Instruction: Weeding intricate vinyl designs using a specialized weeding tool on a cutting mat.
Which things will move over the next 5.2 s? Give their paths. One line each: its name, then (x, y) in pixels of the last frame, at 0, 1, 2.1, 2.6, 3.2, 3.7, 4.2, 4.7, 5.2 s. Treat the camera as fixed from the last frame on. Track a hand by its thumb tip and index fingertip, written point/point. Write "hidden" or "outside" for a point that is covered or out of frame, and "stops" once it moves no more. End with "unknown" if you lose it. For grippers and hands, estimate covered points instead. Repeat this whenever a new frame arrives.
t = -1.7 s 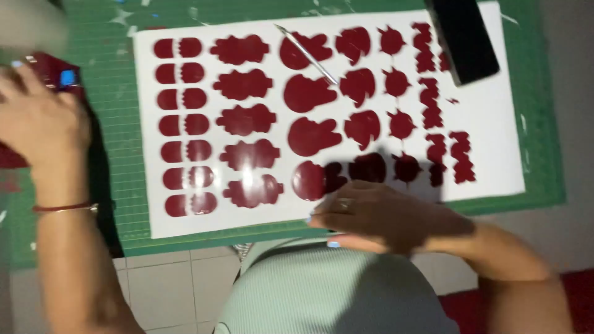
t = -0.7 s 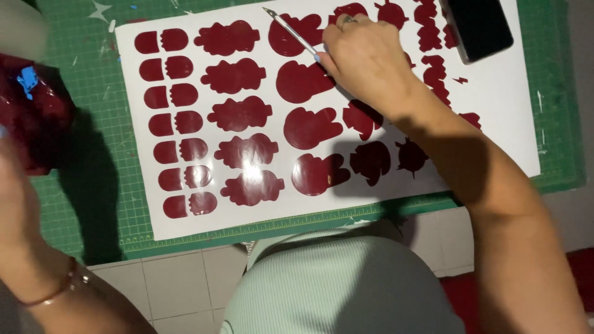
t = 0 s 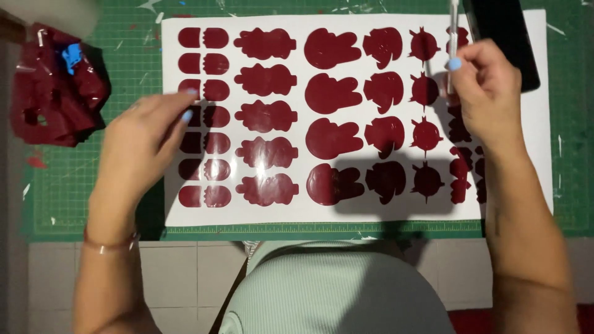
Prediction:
silver craft knife: (453, 42) (432, 58) (512, 22) hidden hidden hidden hidden outside (570, 19)
black smartphone: (505, 39) (505, 39) (505, 39) (544, 33) (561, 24) outside outside outside outside
white sheet with red vinyl shapes: (356, 121) (356, 121) (356, 121) (356, 121) (354, 123) (353, 121) (367, 116) (364, 109) (364, 109)
left hand: (179, 117)/(191, 95) (210, 46)/(209, 34) (160, 4)/outside (315, 50)/(332, 20) (390, 122)/(406, 76) (392, 122)/(408, 76) (441, 89)/(454, 57) (469, 70)/(486, 41) (468, 69)/(485, 45)
right hand: (456, 58)/(453, 69) (435, 73)/(433, 84) (506, 46)/(513, 42) (546, 37)/(567, 17) (506, 54)/(564, 23) (585, 39)/outside (546, 33)/outside outside outside/(591, 10)

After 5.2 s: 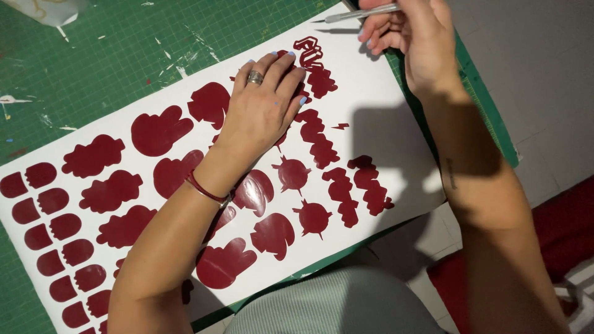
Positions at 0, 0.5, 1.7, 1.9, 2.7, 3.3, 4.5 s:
silver craft knife: (364, 13) (376, 107) (361, 130) (358, 129) (364, 124) (364, 123) (369, 121)
left hand: (300, 96)/(300, 70) (315, 115)/(305, 73) (314, 113)/(312, 90) (314, 113)/(313, 91) (313, 83)/(315, 88) (319, 90)/(327, 85) (313, 76)/(317, 84)
right hand: outside/(367, 7) (369, 99)/(358, 106) (351, 126)/(342, 123) (350, 127)/(339, 122) (356, 124)/(343, 122) (358, 121)/(344, 120) (366, 117)/(350, 119)

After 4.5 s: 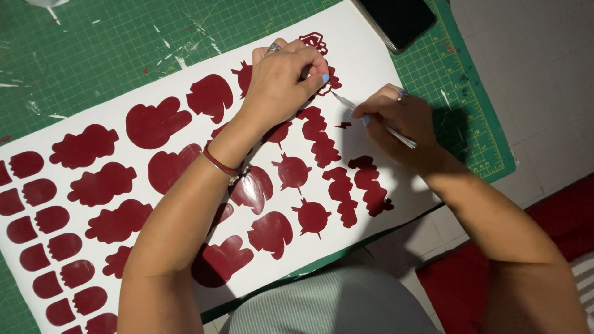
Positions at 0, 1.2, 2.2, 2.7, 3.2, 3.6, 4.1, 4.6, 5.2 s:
silver craft knife: (373, 121) (377, 108) (385, 111) (380, 119) (370, 126) (369, 125) (369, 125) (369, 126) (375, 122)
K-shaped red vinyl scrap: (329, 76) (328, 81) (331, 81) (332, 79) (332, 81) (332, 80) (331, 77) (327, 70) (323, 54)
left hand: (316, 73)/(320, 81) (324, 85)/(323, 81) (324, 79)/(326, 85) (325, 79)/(327, 84) (328, 81)/(331, 84) (324, 79)/(326, 84) (323, 76)/(326, 80) (320, 71)/(325, 73) (315, 58)/(323, 61)
right hand: (370, 117)/(354, 117) (369, 104)/(357, 104) (388, 110)/(365, 111) (377, 124)/(362, 122) (369, 122)/(358, 126) (370, 120)/(358, 128) (369, 121)/(358, 129) (368, 121)/(358, 128) (374, 119)/(359, 121)

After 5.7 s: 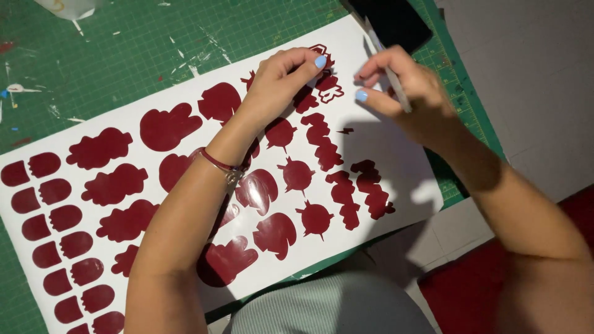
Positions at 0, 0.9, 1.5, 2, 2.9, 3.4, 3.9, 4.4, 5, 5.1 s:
silver craft knife: (388, 67) (316, 46) (385, 68) (374, 112) (366, 114) stops
K-shaped red vinyl scrap: (327, 58) (291, 66) (270, 70) (280, 88) (281, 91) (284, 93) (281, 90) (282, 88) (291, 87) (290, 85)
left hand: (319, 61)/(323, 76) (317, 80)/(311, 82) (309, 75)/(323, 61) (309, 101)/(318, 77) (307, 98)/(317, 84) (306, 96)/(316, 86) (309, 96)/(317, 86) (311, 93)/(319, 86) (319, 81)/(318, 81) (319, 80)/(318, 82)
right hand: (361, 93)/(364, 80) (310, 53)/(305, 50) (372, 67)/(350, 55) (358, 104)/(354, 110) (356, 113)/(343, 109) (354, 110)/(339, 109) (355, 111)/(338, 109) (353, 111)/(338, 108) (354, 108)/(342, 104) (354, 108)/(342, 105)

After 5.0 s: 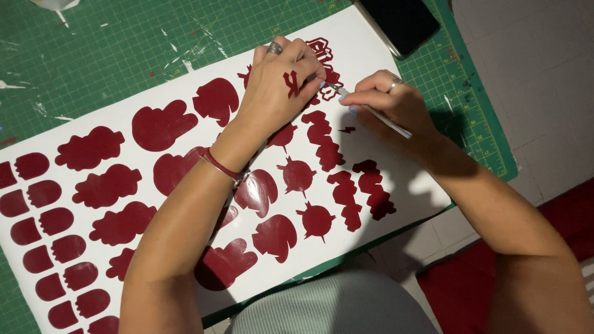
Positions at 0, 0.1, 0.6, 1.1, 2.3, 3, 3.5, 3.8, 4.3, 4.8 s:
silver craft knife: (369, 110) (371, 110) (372, 111) (372, 111) (404, 82) (358, 35) (370, 49) (385, 77) (385, 83) (379, 77)
K-shaped red vinyl scrap: (291, 83) (290, 82) (286, 75) (288, 79) (272, 75) (276, 78) (266, 69) (281, 83) stops
small curved red vinyl scrap: (329, 78) (329, 78) (326, 72) (326, 70) (324, 51) (312, 28) (266, 57) (283, 71) stops
left hand: (320, 78)/(319, 77) (320, 76)/(319, 78) (314, 69)/(316, 74) (319, 67)/(319, 69) (313, 53)/(320, 50) (320, 64)/(318, 54) (299, 56)/(305, 44) (316, 91)/(314, 48) (315, 93)/(312, 51) (316, 94)/(309, 46)
right hand: (358, 106)/(344, 102) (358, 106)/(344, 103) (359, 109)/(344, 105) (360, 109)/(344, 106) (386, 76)/(372, 70) (335, 16)/(328, 18) (342, 46)/(326, 23) (371, 62)/(353, 65) (368, 65)/(359, 79) (364, 65)/(352, 73)

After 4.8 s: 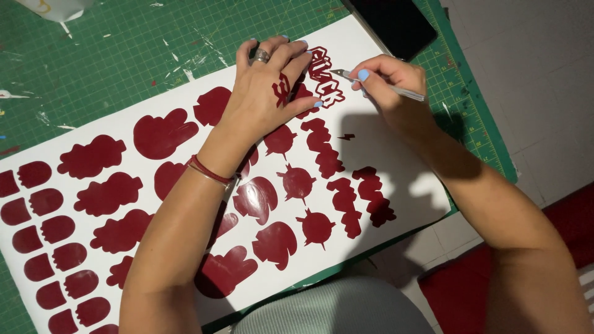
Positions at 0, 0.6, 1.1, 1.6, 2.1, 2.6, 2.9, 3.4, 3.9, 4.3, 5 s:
left hand: (316, 102)/(308, 55) (316, 100)/(312, 59) (316, 100)/(313, 58) (317, 102)/(309, 59) (317, 103)/(311, 63) (317, 102)/(313, 71) (315, 103)/(311, 77) (316, 103)/(312, 67) (316, 102)/(311, 68) (315, 101)/(314, 77) (316, 101)/(307, 61)

